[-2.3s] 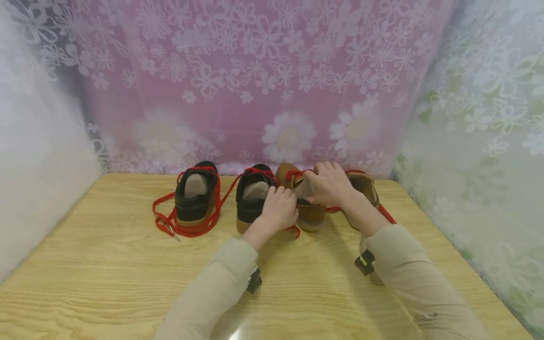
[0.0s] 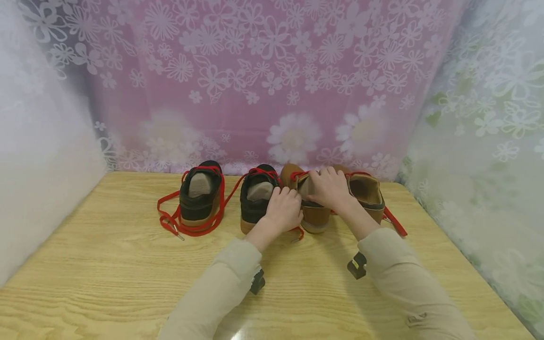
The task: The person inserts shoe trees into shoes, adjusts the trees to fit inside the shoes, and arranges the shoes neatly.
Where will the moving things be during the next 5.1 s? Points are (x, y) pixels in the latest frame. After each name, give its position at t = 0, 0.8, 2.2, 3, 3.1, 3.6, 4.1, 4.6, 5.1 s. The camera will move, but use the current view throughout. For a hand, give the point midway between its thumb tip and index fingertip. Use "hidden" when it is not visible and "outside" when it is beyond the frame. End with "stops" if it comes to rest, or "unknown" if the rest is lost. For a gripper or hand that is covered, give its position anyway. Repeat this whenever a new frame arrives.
right hand: (316, 189) (315, 186) (316, 187) (313, 186) (312, 185) (314, 186) (313, 187) (320, 189) (328, 191)

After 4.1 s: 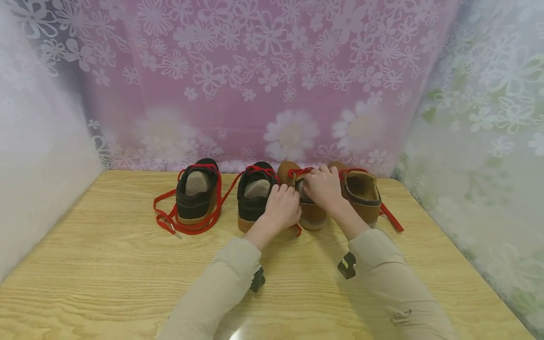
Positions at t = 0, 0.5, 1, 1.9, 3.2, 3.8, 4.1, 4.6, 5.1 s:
right hand: (310, 184) (317, 186) (325, 188) (366, 212) (384, 267) (384, 267) (384, 268) (390, 264) (396, 261)

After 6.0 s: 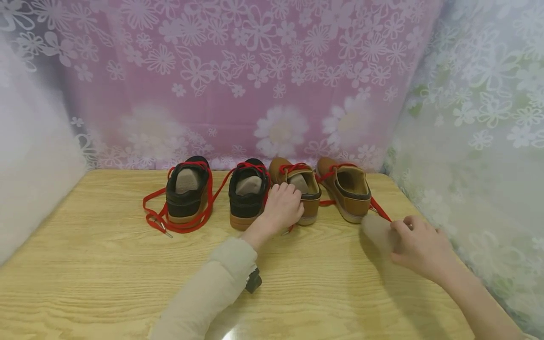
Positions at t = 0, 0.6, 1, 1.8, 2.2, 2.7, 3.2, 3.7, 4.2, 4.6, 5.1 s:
beige foam shoe tree: (381, 234) (395, 214) (393, 200) (378, 184) (375, 181) (372, 179) (367, 182) (362, 183) (356, 181) (353, 179) (352, 179)
left hand: (304, 202) (319, 202) (332, 204) (350, 202) (354, 202) (353, 201) (352, 202) stops
right hand: (396, 242) (410, 220) (409, 205) (392, 186) (389, 183) (386, 181) (380, 183) (376, 182) (368, 179) (364, 177) (362, 176)

